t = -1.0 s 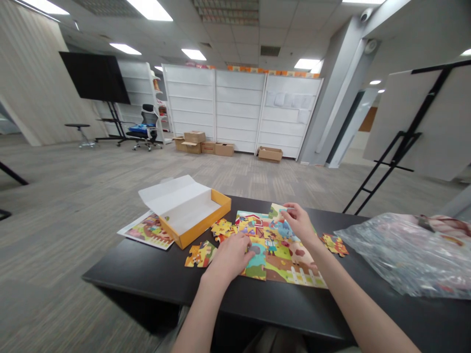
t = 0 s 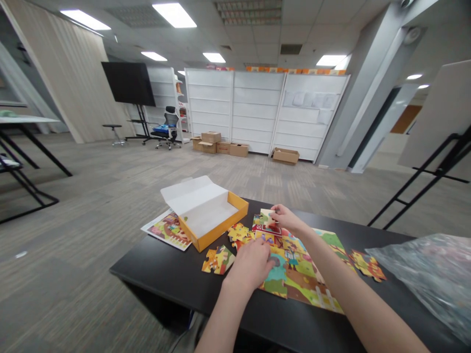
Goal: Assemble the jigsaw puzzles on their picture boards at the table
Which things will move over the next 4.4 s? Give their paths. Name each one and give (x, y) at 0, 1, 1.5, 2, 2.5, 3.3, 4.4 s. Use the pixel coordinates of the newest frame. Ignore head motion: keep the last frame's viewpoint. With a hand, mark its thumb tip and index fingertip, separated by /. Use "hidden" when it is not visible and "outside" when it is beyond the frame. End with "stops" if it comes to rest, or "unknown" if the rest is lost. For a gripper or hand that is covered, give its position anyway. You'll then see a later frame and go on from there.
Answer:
pale green and cream puzzle piece: (266, 215) (264, 207) (272, 211) (253, 221) (238, 218) (243, 220) (260, 222)
green and teal puzzle piece: (257, 218) (257, 218) (257, 218) (258, 218) (259, 218) (297, 220) (274, 220)
left hand: (274, 261)/(270, 259) (277, 260)/(271, 257) (276, 260)/(271, 259) (255, 227)/(248, 218) (240, 220)/(239, 221) (244, 224)/(242, 217) (265, 243)/(269, 233)
right hand: (267, 215)/(271, 211) (268, 207)/(272, 206) (272, 210)/(277, 208) (260, 218)/(261, 217) (262, 222)/(260, 217) (295, 216)/(295, 210) (277, 218)/(274, 218)

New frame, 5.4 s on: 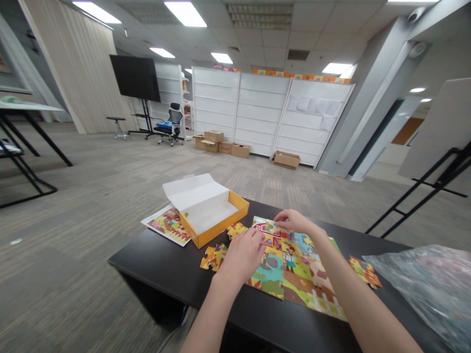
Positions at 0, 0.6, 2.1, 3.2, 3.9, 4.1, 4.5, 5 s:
left hand: (262, 244)/(265, 241) (261, 244)/(262, 243) (255, 275)/(246, 271) (211, 243)/(209, 248) (248, 240)/(234, 236) (242, 237)/(233, 235) (222, 255)/(216, 245) (243, 238)/(239, 230)
right hand: (278, 225)/(275, 225) (277, 230)/(275, 227) (278, 233)/(275, 225) (278, 231)/(275, 224) (283, 236)/(280, 239) (282, 238)/(278, 240) stops

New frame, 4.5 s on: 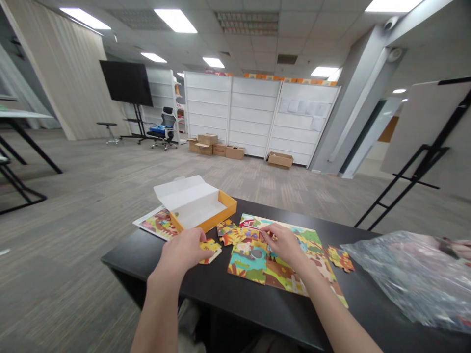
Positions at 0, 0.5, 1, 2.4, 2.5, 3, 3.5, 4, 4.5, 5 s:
yellow and brown puzzle piece: (226, 228) (230, 228) (233, 230) (252, 231) (256, 231) (270, 218) (273, 218) (272, 219) stops
blue and yellow puzzle piece: hidden hidden hidden hidden hidden hidden hidden hidden (220, 237) (214, 252)
left hand: (209, 249)/(203, 240) (229, 233)/(227, 226) (234, 240)/(237, 222) (249, 229)/(247, 226) (246, 231)/(246, 227) (240, 246)/(234, 236) (235, 231)/(233, 231) (230, 231)/(231, 231) (216, 238)/(222, 235) (215, 242)/(217, 243)
right hand: (265, 232)/(261, 234) (264, 234)/(260, 235) (262, 231)/(259, 234) (259, 235)/(263, 244) (263, 229)/(265, 236) (275, 218)/(275, 225) stops

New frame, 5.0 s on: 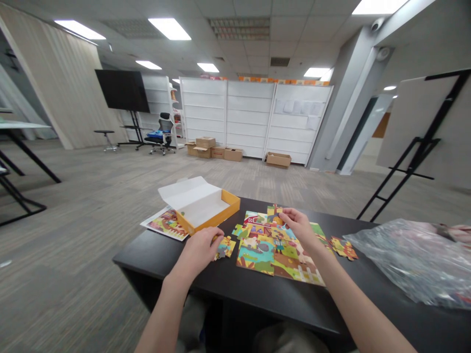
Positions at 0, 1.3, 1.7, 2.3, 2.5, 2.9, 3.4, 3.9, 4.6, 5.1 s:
yellow and brown puzzle piece: (274, 215) (304, 265) stops
green and yellow puzzle piece: (239, 231) (257, 227) (263, 231) (275, 219) (273, 220) (271, 218) (261, 227) (258, 228) (279, 216) (280, 226)
left hand: (223, 236)/(225, 238) (255, 241)/(259, 217) (258, 246)/(265, 223) (249, 236)/(251, 230) (257, 247)/(254, 240) (254, 245)/(254, 241) (253, 236)/(255, 223) (252, 229)/(250, 222) (268, 249)/(266, 233) (263, 279)/(263, 255)
right hand: (279, 213)/(280, 215) (296, 258)/(294, 254) (270, 230)/(267, 221) (277, 217)/(283, 217) (277, 218)/(282, 218) (276, 220)/(277, 215) (267, 227)/(269, 222) (268, 226)/(268, 228) (284, 217)/(282, 211) (284, 224)/(281, 218)

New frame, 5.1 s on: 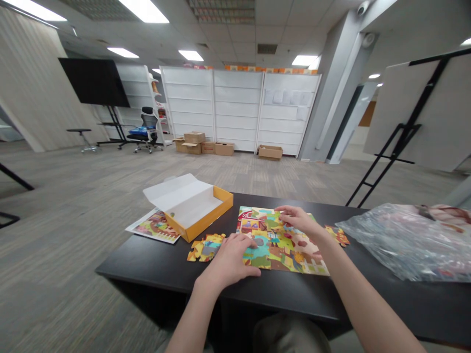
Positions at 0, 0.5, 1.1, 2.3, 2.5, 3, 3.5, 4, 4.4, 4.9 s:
yellow and brown puzzle piece: (299, 259) (299, 259) (299, 259) (299, 259) (304, 265) (320, 277) (320, 277) (320, 277) (319, 277) (324, 275)
green and yellow puzzle piece: (274, 220) (261, 225) (261, 227) (287, 240) (285, 237) (279, 249) (281, 258) stops
left hand: (259, 275)/(258, 251) (254, 268)/(255, 253) (252, 266)/(250, 226) (297, 281)/(291, 275) (301, 281)/(297, 279) (319, 300)/(314, 293) (282, 276)/(276, 264) (279, 271)/(275, 266) (275, 269)/(271, 271) (274, 268)/(272, 271)
right hand: (278, 217)/(275, 212) (266, 222)/(267, 218) (266, 224)/(265, 220) (290, 240)/(285, 235) (289, 229)/(284, 225) (287, 248)/(279, 241) (285, 260)/(282, 249) (284, 244)/(284, 240) (316, 270)/(313, 259) (329, 287)/(319, 267)

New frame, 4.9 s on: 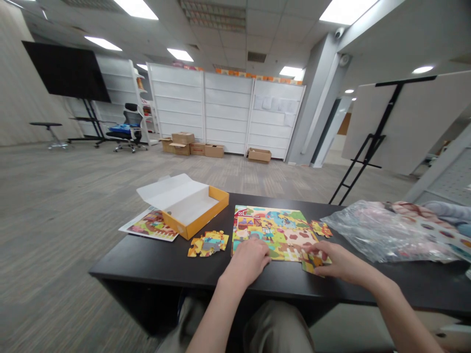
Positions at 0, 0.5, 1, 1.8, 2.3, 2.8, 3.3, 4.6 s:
yellow and brown puzzle piece: (313, 261) (291, 236) (247, 219) (249, 214) (252, 219) (247, 218) (245, 222) (246, 223)
left hand: (270, 258)/(268, 261) (269, 243)/(271, 240) (228, 225)/(233, 222) (237, 230)/(239, 227) (249, 239)/(244, 234) (249, 242)/(242, 231) stops
right hand: (316, 272)/(308, 256) (291, 236)/(294, 236) (247, 217)/(247, 213) (251, 212)/(253, 210) (254, 214)/(255, 212) (249, 212)/(252, 211) (245, 216)/(244, 217) (255, 216)/(254, 219)

